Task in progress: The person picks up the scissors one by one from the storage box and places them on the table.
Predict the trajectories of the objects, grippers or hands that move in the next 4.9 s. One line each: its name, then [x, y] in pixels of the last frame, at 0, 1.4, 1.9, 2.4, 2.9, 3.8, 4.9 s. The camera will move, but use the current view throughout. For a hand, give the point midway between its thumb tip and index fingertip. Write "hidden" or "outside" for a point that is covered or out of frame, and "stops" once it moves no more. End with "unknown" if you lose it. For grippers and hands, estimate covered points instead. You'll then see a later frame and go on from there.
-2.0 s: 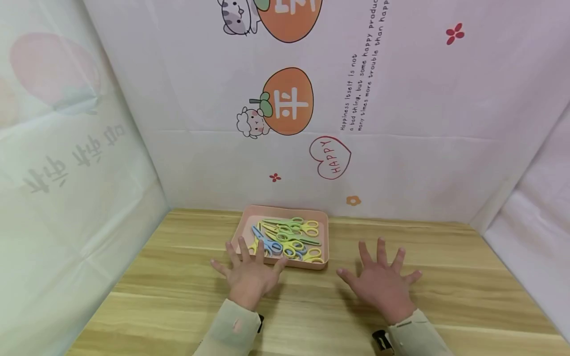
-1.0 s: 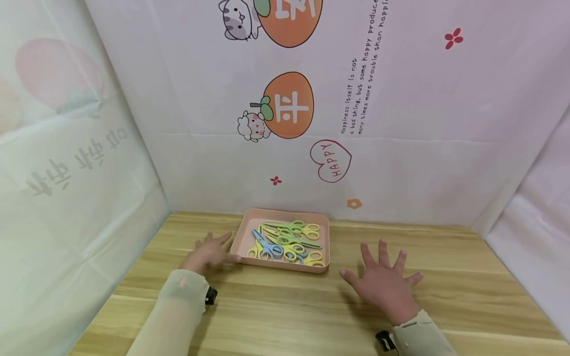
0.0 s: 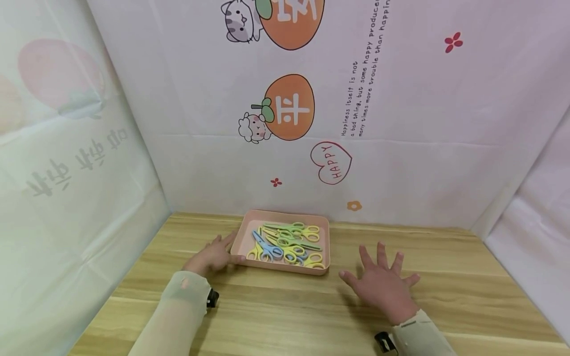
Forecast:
yellow scissors: [288, 249] [288, 249] [288, 249] [299, 255] [303, 247] [310, 233] [408, 231]
right hand: [356, 258] [335, 237] [319, 245] [317, 252] unknown

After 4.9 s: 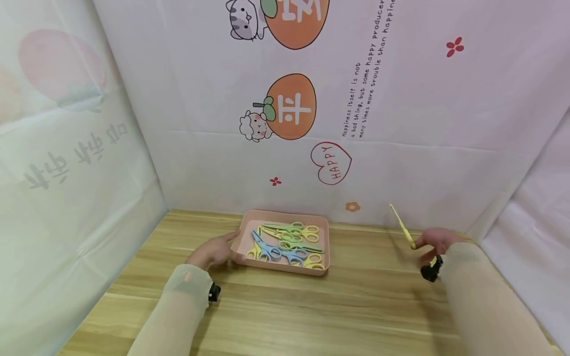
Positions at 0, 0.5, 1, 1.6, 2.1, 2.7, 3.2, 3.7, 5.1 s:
yellow scissors: [406, 232] [413, 246] [420, 261] [431, 261] [457, 265] [451, 264] stops

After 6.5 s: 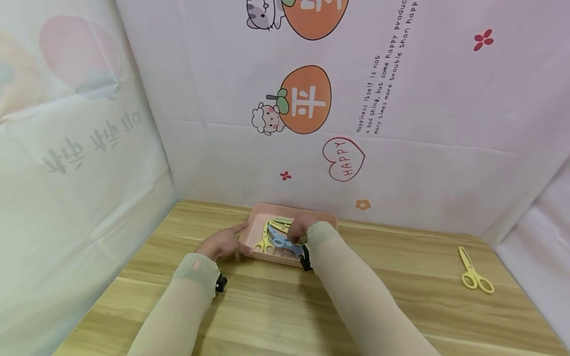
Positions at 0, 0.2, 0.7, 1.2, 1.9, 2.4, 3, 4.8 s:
blue scissors: [280, 239] [282, 238] [297, 224] [329, 208] [389, 234] [391, 255] [404, 255] [449, 267]
right hand: [300, 240] [305, 235] [312, 229] [342, 220] [412, 241] unknown

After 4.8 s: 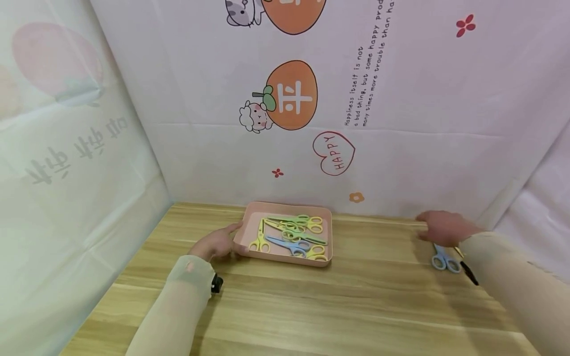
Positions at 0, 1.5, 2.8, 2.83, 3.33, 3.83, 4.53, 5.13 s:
blue scissors: [292, 246] [292, 246] [292, 246] [292, 246] [293, 245] [296, 240] [329, 218] [388, 232]
right hand: [420, 229] [301, 227] [314, 240] [314, 240] [318, 236] [322, 228] [355, 220] [410, 231]

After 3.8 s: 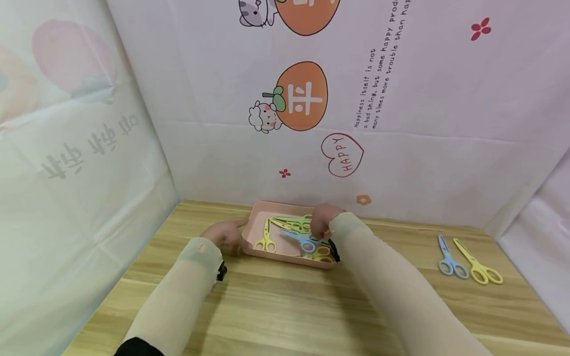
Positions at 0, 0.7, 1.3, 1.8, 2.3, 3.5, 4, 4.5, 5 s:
blue scissors: [303, 240] [337, 220] [396, 235] [406, 241] [420, 252] stops
right hand: [329, 230] [363, 222] [418, 234] [430, 248] unknown

